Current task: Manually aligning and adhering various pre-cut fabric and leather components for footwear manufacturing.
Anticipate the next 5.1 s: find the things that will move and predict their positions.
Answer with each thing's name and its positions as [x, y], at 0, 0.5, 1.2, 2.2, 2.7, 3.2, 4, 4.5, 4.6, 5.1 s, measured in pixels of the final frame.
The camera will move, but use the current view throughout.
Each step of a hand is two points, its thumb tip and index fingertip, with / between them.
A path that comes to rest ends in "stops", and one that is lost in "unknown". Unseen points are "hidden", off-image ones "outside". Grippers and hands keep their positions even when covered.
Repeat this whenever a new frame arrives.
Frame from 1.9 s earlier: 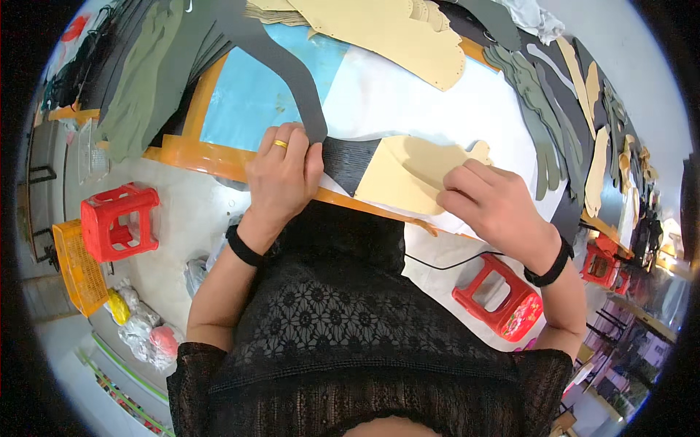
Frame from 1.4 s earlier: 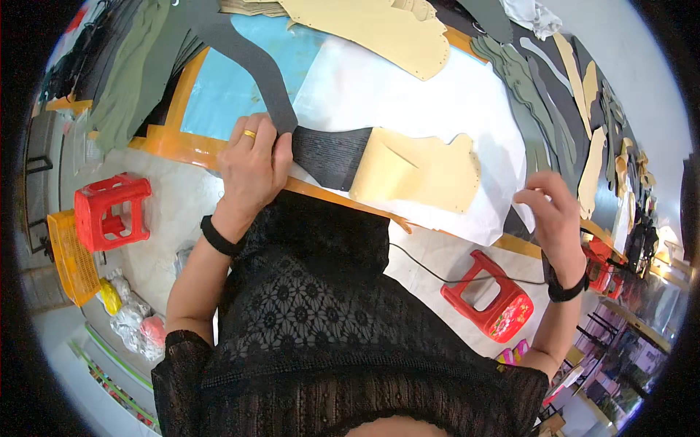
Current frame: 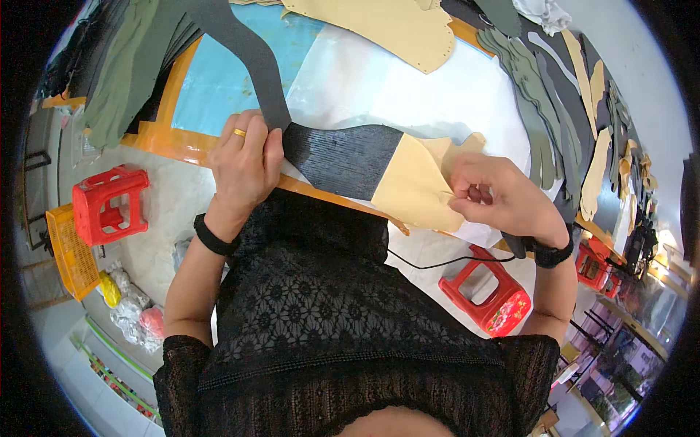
wavy olive-green leather strip: [252, 51] [252, 51] [258, 50] [267, 53] [279, 49] [296, 38] [374, 153] stops
black fabric panel with tan paper backing: [367, 163] [375, 170] [376, 173] [384, 170] [380, 167] [365, 183] [377, 197] stops
left hand: [275, 129]/[264, 128] [274, 130]/[264, 127] [277, 130]/[267, 129] [285, 129]/[275, 128] [295, 134]/[287, 128] [305, 141]/[298, 134] [300, 148]/[294, 130] stops
right hand: [456, 204]/[469, 198] [500, 226]/[508, 220] [515, 238]/[522, 234] [525, 240]/[526, 234] [434, 151]/[400, 111] [275, 137]/[318, 91] [374, 180]/[384, 146] [386, 180]/[396, 155] stops

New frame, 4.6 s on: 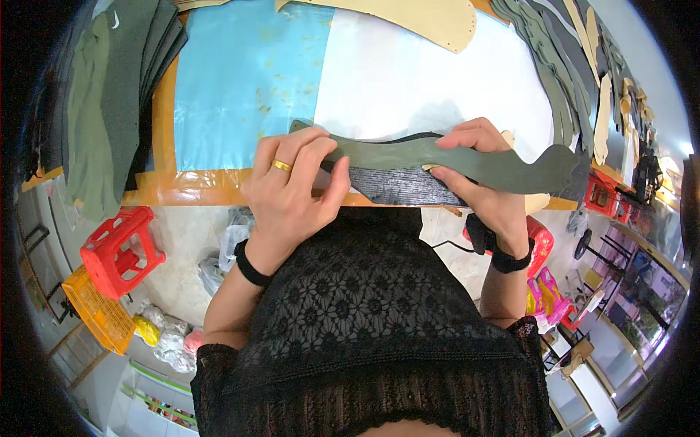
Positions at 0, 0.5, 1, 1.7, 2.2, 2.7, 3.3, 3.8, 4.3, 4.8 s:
wavy olive-green leather strip: [427, 151] [425, 147] [424, 146] [426, 143] [439, 143] [446, 141] [448, 150] [442, 148] stops
left hand: [333, 155]/[330, 144] [331, 158]/[330, 147] [330, 158]/[329, 147] [322, 160]/[325, 150] [394, 152]/[406, 137] [390, 148]/[399, 135] stops
right hand: [436, 170]/[441, 147] [436, 168]/[437, 144] [434, 163]/[436, 140] [432, 159]/[438, 138] [433, 166]/[439, 132] [453, 164]/[464, 131] [473, 181]/[474, 145] [496, 165]/[497, 144] [490, 164]/[499, 145] [496, 161]/[503, 153]

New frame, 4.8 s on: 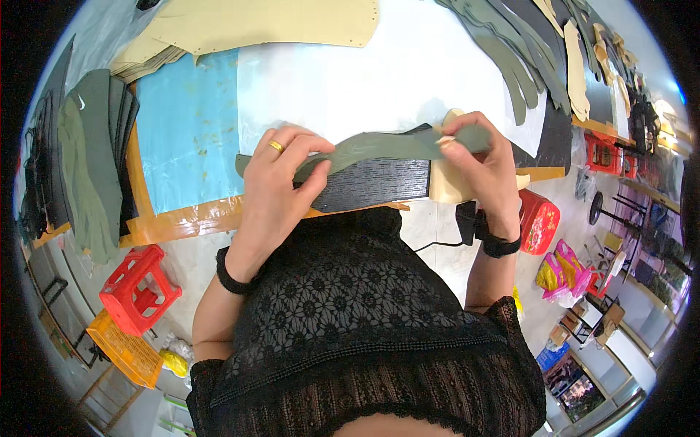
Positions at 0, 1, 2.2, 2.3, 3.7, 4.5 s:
left hand: [322, 163]/[324, 150] [317, 168]/[324, 153] [312, 169]/[319, 156] [312, 169]/[320, 156] [359, 193]/[383, 174] [356, 172]/[376, 141]
right hand: [437, 144]/[447, 133] [433, 138]/[439, 134] [428, 134]/[437, 130] [428, 134]/[437, 129] [430, 129]/[434, 125] [428, 122]/[436, 120]

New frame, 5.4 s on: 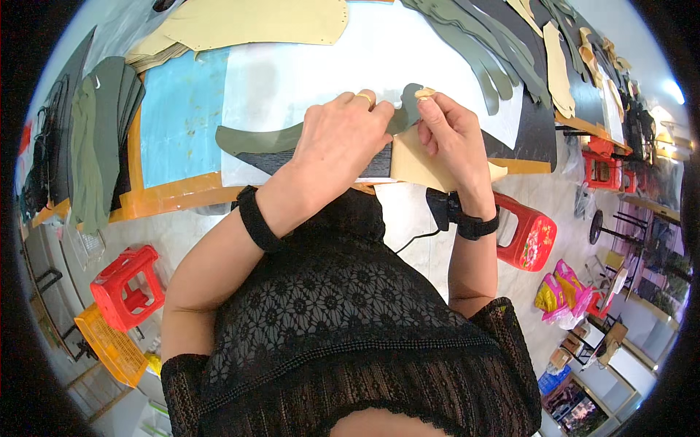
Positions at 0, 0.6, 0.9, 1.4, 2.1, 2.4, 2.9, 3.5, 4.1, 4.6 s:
wavy olive-green leather strip: [293, 138] [292, 137] [291, 138] [304, 131] [320, 124] [322, 123] [326, 123] stops
black fabric panel with tan paper backing: [381, 164] [381, 164] [381, 164] [384, 162] [394, 154] [397, 155] [403, 143] [409, 140] [408, 143] [317, 157]
left hand: [382, 135]/[375, 121] [382, 133]/[373, 125] [376, 128]/[371, 126] [374, 132]/[370, 131] [371, 134]/[369, 134] [372, 136]/[370, 137] [367, 143]/[372, 126] [373, 141]/[374, 136] [372, 146]/[380, 132] [366, 155]/[381, 131]
right hand: [412, 101]/[407, 109] [459, 104]/[440, 104] [464, 127]/[469, 108] [438, 145]/[444, 134] [454, 181]/[467, 188] [458, 191]/[467, 196] [475, 161]/[485, 135] [436, 166]/[438, 162] [488, 132]/[489, 122] [429, 112]/[440, 106]

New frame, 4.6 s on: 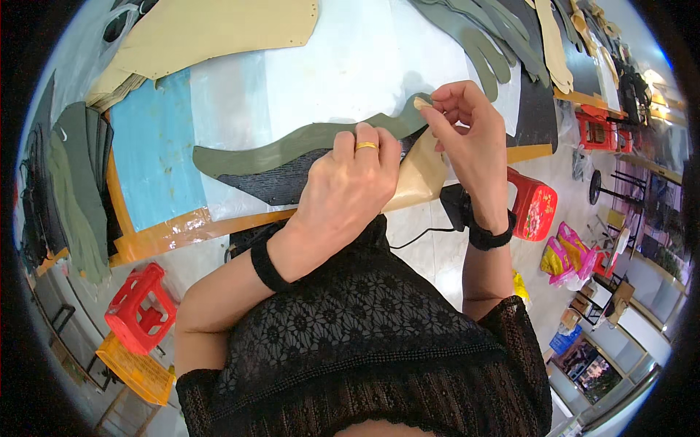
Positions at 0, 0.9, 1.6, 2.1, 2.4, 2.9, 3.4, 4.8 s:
wavy olive-green leather strip: [313, 137] [319, 141] [319, 140] [322, 141] [321, 139] [320, 141] [318, 141] [295, 144]
black fabric panel with tan paper backing: [300, 180] [300, 180] [300, 180] [300, 180] [300, 180] [301, 176] [297, 180] [392, 170]
left hand: [359, 162]/[372, 135] [361, 169]/[385, 132] [384, 164]/[396, 130] [382, 163]/[399, 128] [380, 161]/[398, 131] [382, 164]/[395, 130] [378, 163]/[395, 133] [365, 152]/[384, 106]
right hand: [423, 108]/[434, 100] [425, 120]/[430, 115] [420, 122]/[428, 116] [435, 114]/[437, 109] [483, 120]/[484, 109] [412, 170]/[418, 141] [472, 147]/[476, 122] [419, 159]/[410, 132]

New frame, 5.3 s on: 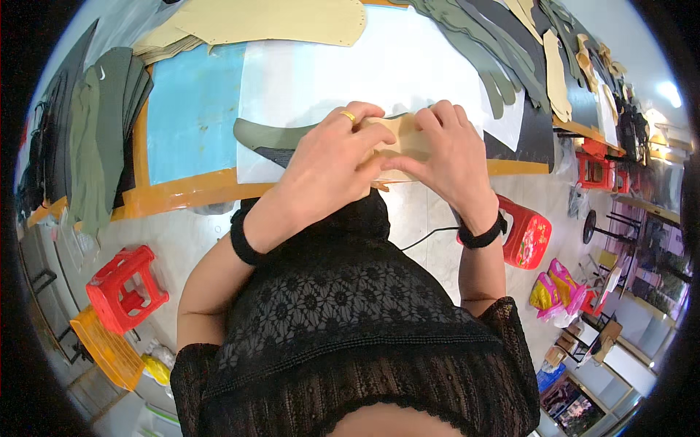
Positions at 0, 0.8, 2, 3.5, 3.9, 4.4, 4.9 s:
black fabric panel with tan paper backing: [394, 145] [337, 148] [346, 148] [556, 65] [552, 90] [556, 76] [556, 76]
left hand: [379, 159]/[385, 133] [299, 146]/[292, 140] [253, 135]/[264, 132] [220, 157]/[226, 148] [236, 157]/[231, 144] [240, 158]/[237, 144] [254, 153]/[247, 141]
right hand: [387, 163]/[420, 126] [402, 154]/[406, 134] [382, 166]/[392, 156] [570, 56]/[568, 54] [546, 66]/[558, 73] [380, 14]/outside [318, 38]/[317, 2]

